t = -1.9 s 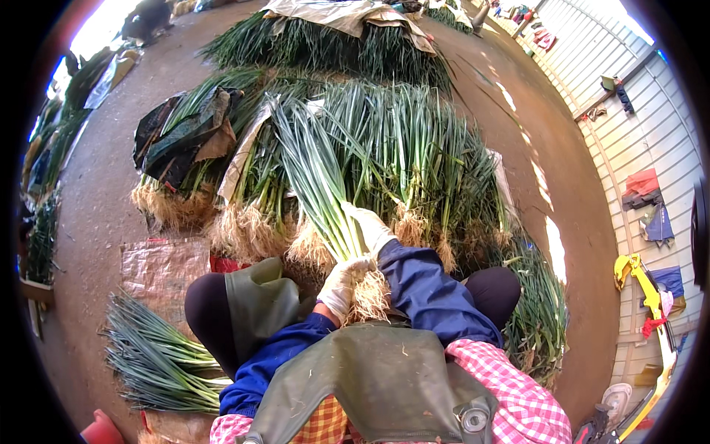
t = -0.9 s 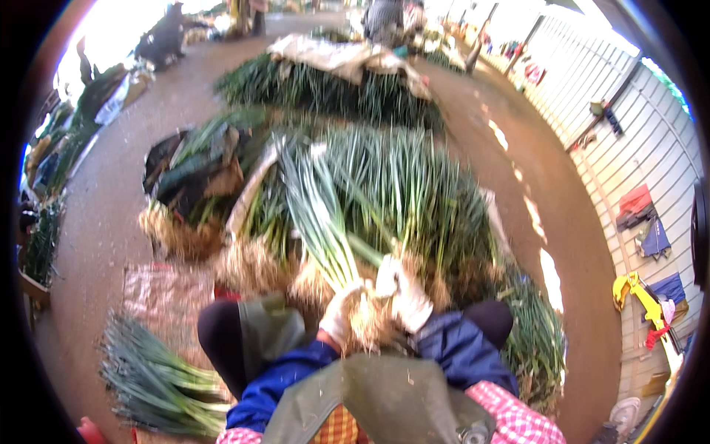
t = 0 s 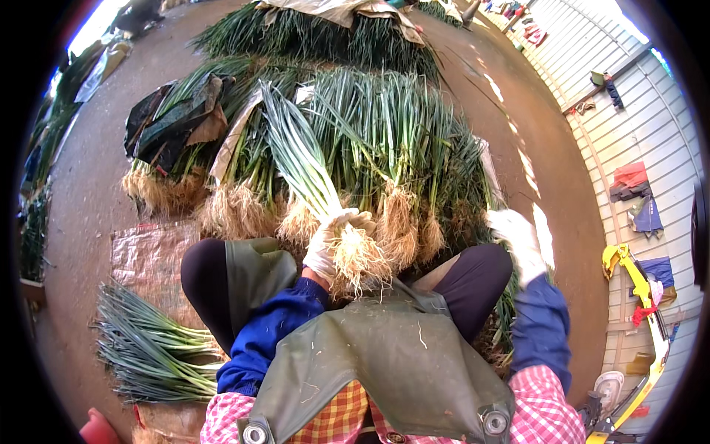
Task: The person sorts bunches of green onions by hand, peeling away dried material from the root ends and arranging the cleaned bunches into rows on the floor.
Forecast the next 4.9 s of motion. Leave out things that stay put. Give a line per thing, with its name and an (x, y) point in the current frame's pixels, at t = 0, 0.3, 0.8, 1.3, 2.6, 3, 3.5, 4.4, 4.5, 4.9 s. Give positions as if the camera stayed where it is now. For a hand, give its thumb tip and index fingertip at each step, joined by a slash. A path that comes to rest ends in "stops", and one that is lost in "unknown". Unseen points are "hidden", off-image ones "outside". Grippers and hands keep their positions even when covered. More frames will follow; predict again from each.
bunch of green onions: (319, 198) (315, 198) (308, 193) (307, 191) (317, 200) (316, 188) (309, 194) (316, 197) stops
left hand: (347, 213)/(354, 212) (341, 223)/(348, 223) (345, 214)/(347, 215) (339, 215)/(344, 214) (342, 228)/(346, 225) (344, 218)/(351, 219) (341, 219)/(347, 220) (343, 221)/(343, 223) (341, 222)/(343, 223) (334, 216)/(338, 219)
right hand: (500, 225)/(495, 223) (344, 239)/(348, 236) (393, 182)/(400, 181) (382, 193)/(388, 198) (344, 217)/(347, 224) (350, 230)/(359, 228) (382, 254)/(380, 256) (337, 254)/(345, 246) (337, 257)/(345, 252) (351, 238)/(352, 234)

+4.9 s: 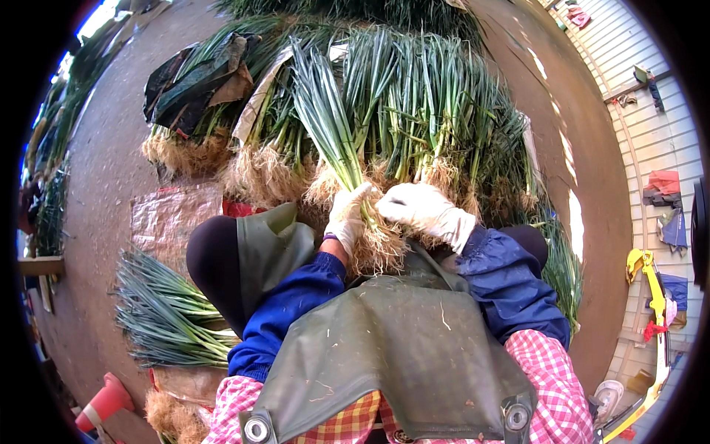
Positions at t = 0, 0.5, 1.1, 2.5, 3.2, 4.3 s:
bunch of green onions: (345, 164) (347, 164) (345, 163) (337, 166) (340, 162) (317, 167)
left hand: (366, 184)/(370, 187) (365, 179)/(373, 187) (366, 181)/(369, 183) (373, 195)/(375, 198) (377, 206)/(379, 207) (342, 178)/(345, 173)
right hand: (384, 212)/(386, 207) (380, 231)/(377, 221) (381, 216)/(375, 216) (367, 246)/(370, 245) (358, 164)/(360, 170) (405, 114)/(399, 121)

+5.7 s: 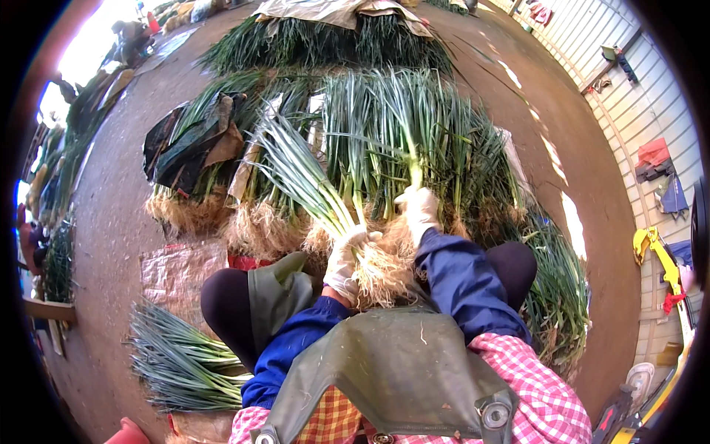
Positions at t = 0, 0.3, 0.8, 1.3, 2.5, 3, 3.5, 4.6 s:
left hand: (362, 232)/(366, 231) (364, 244)/(365, 242) (369, 238)/(371, 236) (370, 242)/(375, 240) (375, 241)/(378, 243) (374, 240)/(380, 242) (357, 237)/(365, 236) (368, 231)/(375, 227)
right hand: (410, 187)/(406, 193) (372, 189)/(388, 198) (372, 229)/(375, 236) (359, 267)/(359, 261) (372, 208)/(386, 201) (373, 191)/(377, 190) (370, 248)/(353, 249) (392, 213)/(386, 221)

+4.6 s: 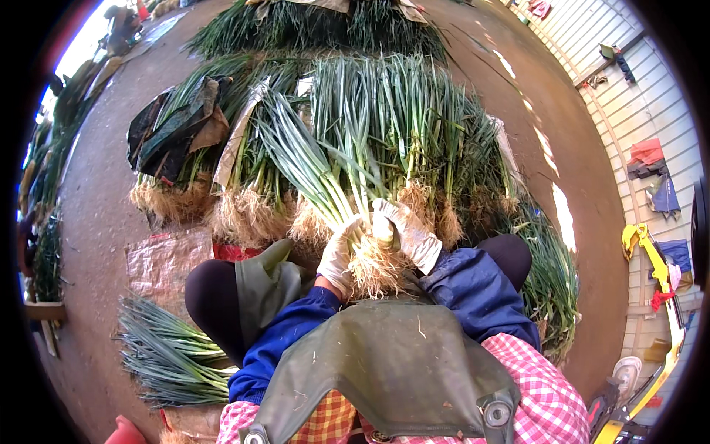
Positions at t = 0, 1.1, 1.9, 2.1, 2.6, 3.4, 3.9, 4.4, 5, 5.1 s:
bunch of green onions: (333, 203) (341, 189) (349, 189) (351, 190) (356, 197) (351, 196) (355, 198) (343, 198) (354, 197) (352, 198)
small green onion: hidden hidden (479, 147) (463, 165) hidden hidden hidden hidden hidden hidden
left hand: (356, 220)/(363, 215) (359, 216)/(368, 208) (368, 211)/(376, 206) (372, 212)/(381, 207) (383, 227)/(388, 228) (378, 219)/(383, 215) (387, 226)/(386, 229) (366, 224)/(375, 220) (377, 226)/(385, 226) (377, 227)/(386, 228)
right hand: (381, 201)/(375, 210) (403, 203)/(426, 179) (485, 180)/(479, 187) (451, 199)/(446, 205) (404, 246)/(405, 246) (436, 193)/(440, 198) (383, 209)/(391, 214) (426, 183)/(428, 181) (384, 189)/(387, 194) (382, 190)/(385, 194)

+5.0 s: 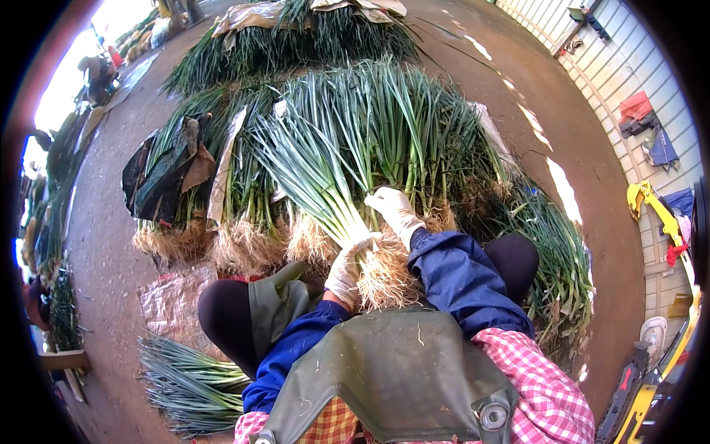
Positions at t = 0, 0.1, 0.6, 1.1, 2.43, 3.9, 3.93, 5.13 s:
left hand: (364, 238)/(374, 235) (365, 239)/(375, 237) (360, 237)/(363, 236) (358, 234)/(361, 231) (363, 234)/(369, 231) (360, 231)/(369, 220) (359, 232)/(367, 220) (348, 230)/(364, 221)
right hand: (368, 198)/(372, 203) (366, 200)/(370, 203) (372, 244)/(385, 244) (372, 237)/(378, 237) (386, 221)/(388, 223) (417, 212)/(416, 215) (420, 209)/(419, 212) (418, 192)/(419, 202)

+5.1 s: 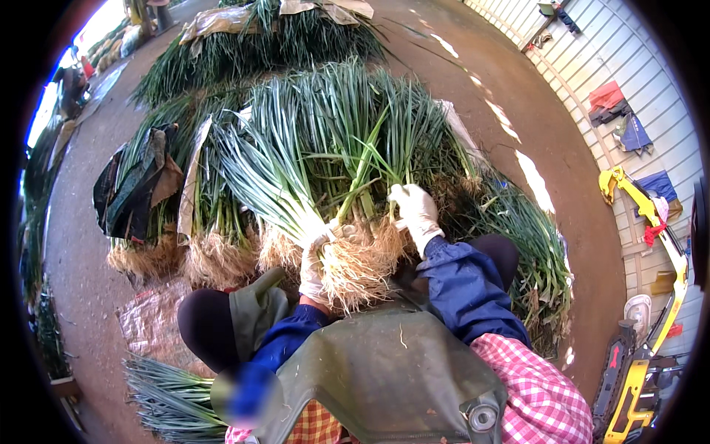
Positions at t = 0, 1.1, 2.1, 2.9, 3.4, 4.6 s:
bunch of green onions: (298, 216) (301, 223) hidden (290, 227) (292, 233) (290, 236)
green onion with pale green stalk: (359, 178) (359, 178) (328, 188) (326, 194) (326, 194) (320, 198)
right hand: (388, 193)/(390, 203) (363, 208)/(359, 221) (326, 220)/(337, 228) (333, 228)/(353, 232) (320, 239)/(320, 247) (343, 258)/(341, 270)

